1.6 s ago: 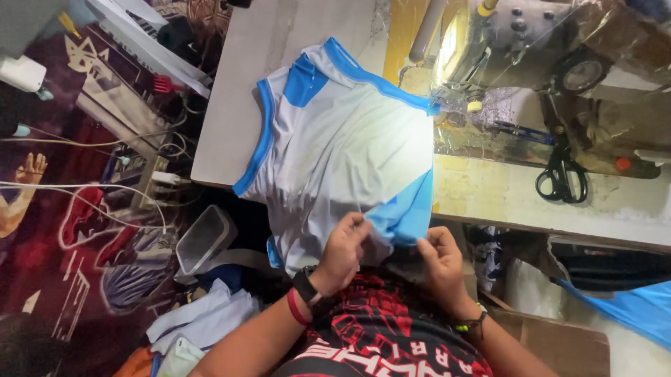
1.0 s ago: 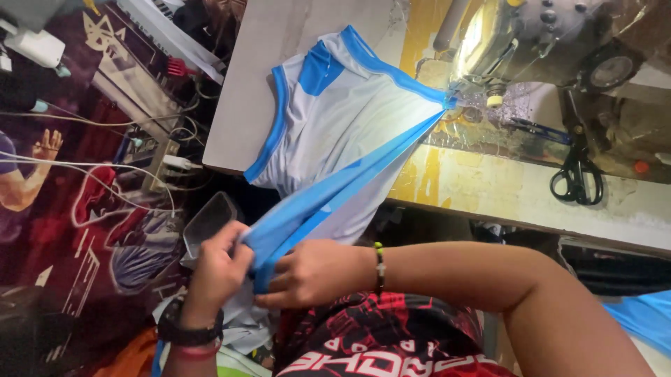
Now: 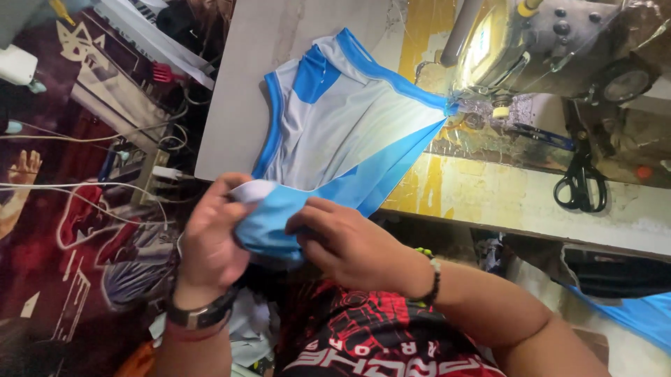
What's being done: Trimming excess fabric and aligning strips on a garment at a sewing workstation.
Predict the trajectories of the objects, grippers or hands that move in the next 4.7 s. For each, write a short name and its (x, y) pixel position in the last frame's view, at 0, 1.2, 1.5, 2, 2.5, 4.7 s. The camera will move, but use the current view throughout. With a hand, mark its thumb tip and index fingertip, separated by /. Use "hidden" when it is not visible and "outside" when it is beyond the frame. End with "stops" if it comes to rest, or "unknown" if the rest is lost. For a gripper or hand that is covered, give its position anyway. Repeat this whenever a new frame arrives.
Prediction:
white and blue sleeveless jersey: (335, 147) (331, 129) (331, 130) (335, 129) (339, 130) (333, 165)
left hand: (247, 206)/(250, 184) (348, 166)/(346, 159) (349, 166)/(352, 160) (352, 170)/(356, 160) (348, 185)/(348, 175) unknown
right hand: (303, 242)/(288, 231) (358, 166)/(358, 164) (361, 183)/(360, 175) (359, 162)/(367, 158) (349, 173)/(353, 172) (410, 148)/(402, 145)

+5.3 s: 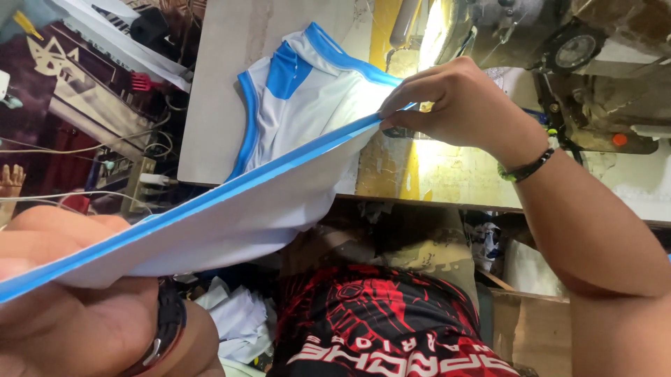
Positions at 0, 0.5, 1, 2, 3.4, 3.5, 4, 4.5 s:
white and blue sleeveless jersey: (299, 152) (344, 146) (333, 135) (325, 103) (335, 112) stops
right hand: (383, 127)/(382, 119) (409, 223)/(398, 217) (418, 224)/(408, 220) (416, 168)/(409, 163) (419, 198)/(409, 190) (419, 198)/(412, 191) (415, 201)/(409, 195) (415, 202)/(413, 200)

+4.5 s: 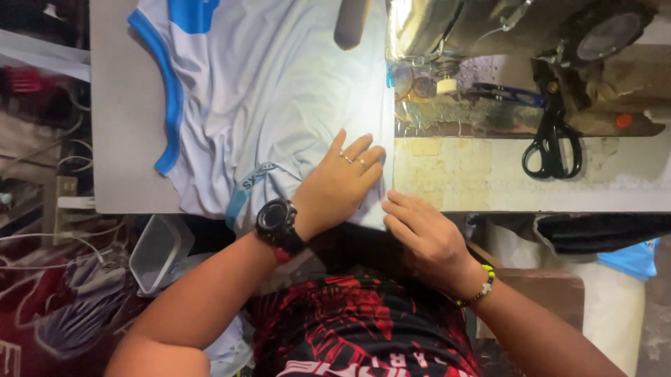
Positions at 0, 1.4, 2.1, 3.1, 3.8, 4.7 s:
white and blue sleeveless jersey: (278, 110) (265, 71) (254, 91) (273, 91) (259, 70) (256, 58)
left hand: (377, 174)/(379, 170) (371, 146)/(378, 144) (388, 184)/(382, 194) (383, 161)/(384, 154) (377, 117)/(378, 112) (387, 119)/(388, 121)
right hand: (389, 225)/(386, 218) (392, 106)/(384, 101) (404, 195)/(386, 189) (394, 213)/(382, 206) (389, 153)/(383, 144) (390, 118)/(389, 115)

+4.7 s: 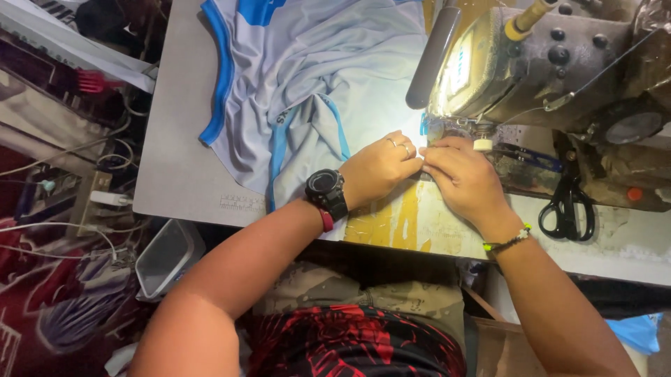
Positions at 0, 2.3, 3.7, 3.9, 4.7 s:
white and blue sleeveless jersey: (309, 94) (256, 90) (278, 181) (262, 188) (262, 189)
black tailor scissors: (567, 195) (567, 195) (567, 195) (564, 188) (561, 259)
blue thread snips: (528, 157) (528, 157) (511, 156) (518, 162) (518, 162)
left hand: (419, 164)/(418, 165) (313, 62)/(297, 41) (383, 199)/(381, 165) (345, 183)/(322, 136) (361, 172)/(360, 140)
right hand: (422, 163)/(422, 160) (646, 189)/(670, 193) (493, 176)/(506, 149) (523, 211)/(542, 189) (557, 308)/(547, 299)

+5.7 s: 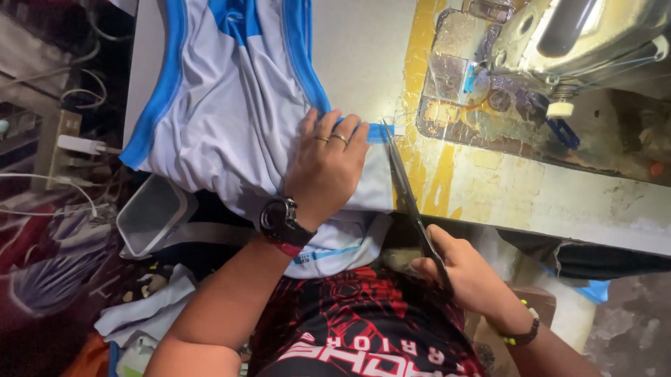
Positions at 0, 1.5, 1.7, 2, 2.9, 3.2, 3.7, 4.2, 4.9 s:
white and blue sleeveless jersey: (257, 136) (264, 139) (252, 144) (268, 143) (310, 165) (311, 164) (285, 151) stops
black tailor scissors: (417, 218) (434, 220) (471, 229) (463, 246) (455, 210) (448, 199) (539, 244) (511, 289) (499, 338)
left hand: (366, 141)/(366, 125) (378, 148)/(369, 138) (366, 132)/(385, 134) (377, 111)/(372, 123) (399, 103)/(381, 93) (403, 103)/(389, 113) (419, 230)/(411, 239) (492, 296)/(514, 242) (490, 352)/(496, 326)
right hand: (412, 260)/(435, 261) (438, 267)/(442, 272) (447, 273)/(464, 279) (443, 292)/(460, 303) (450, 251)/(496, 255) (443, 242)/(492, 244) (521, 284)/(544, 306) (486, 344)/(462, 306) outside/(438, 365)

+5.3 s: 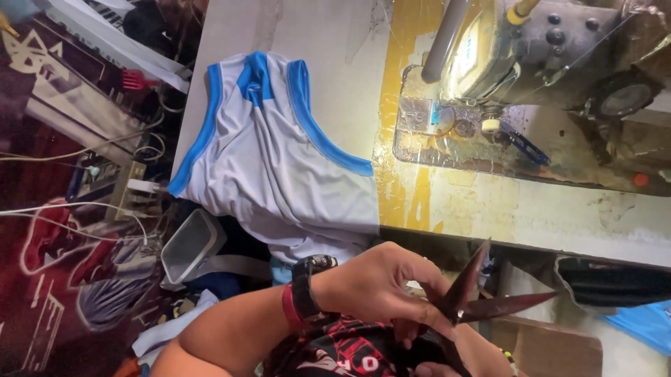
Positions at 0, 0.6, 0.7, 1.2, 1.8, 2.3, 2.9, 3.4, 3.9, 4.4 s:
white and blue sleeveless jersey: (278, 168) (278, 168) (270, 169) (279, 213) (287, 245) (338, 209) (328, 166) (319, 158) (322, 153) (329, 155)
black tailor scissors: (453, 314) (484, 309) (519, 262) (589, 183) (590, 171) stops
left hand: (448, 330)/(455, 319) (404, 210)/(419, 194) (367, 171)/(375, 146) (293, 167)/(298, 158) (194, 252)/(179, 240) (216, 89)/(188, 48) (413, 175)/(416, 138) (413, 166)/(407, 172) (421, 177)/(421, 164) (426, 180)/(427, 168)
right hand: (413, 364)/(401, 336) (455, 337)/(465, 335) (498, 301)/(514, 312) (561, 207)/(600, 201) (459, 302)/(445, 272) outside (420, 314)/(401, 269) (431, 175)/(437, 149) (428, 184)/(425, 181) (427, 185)/(427, 195)

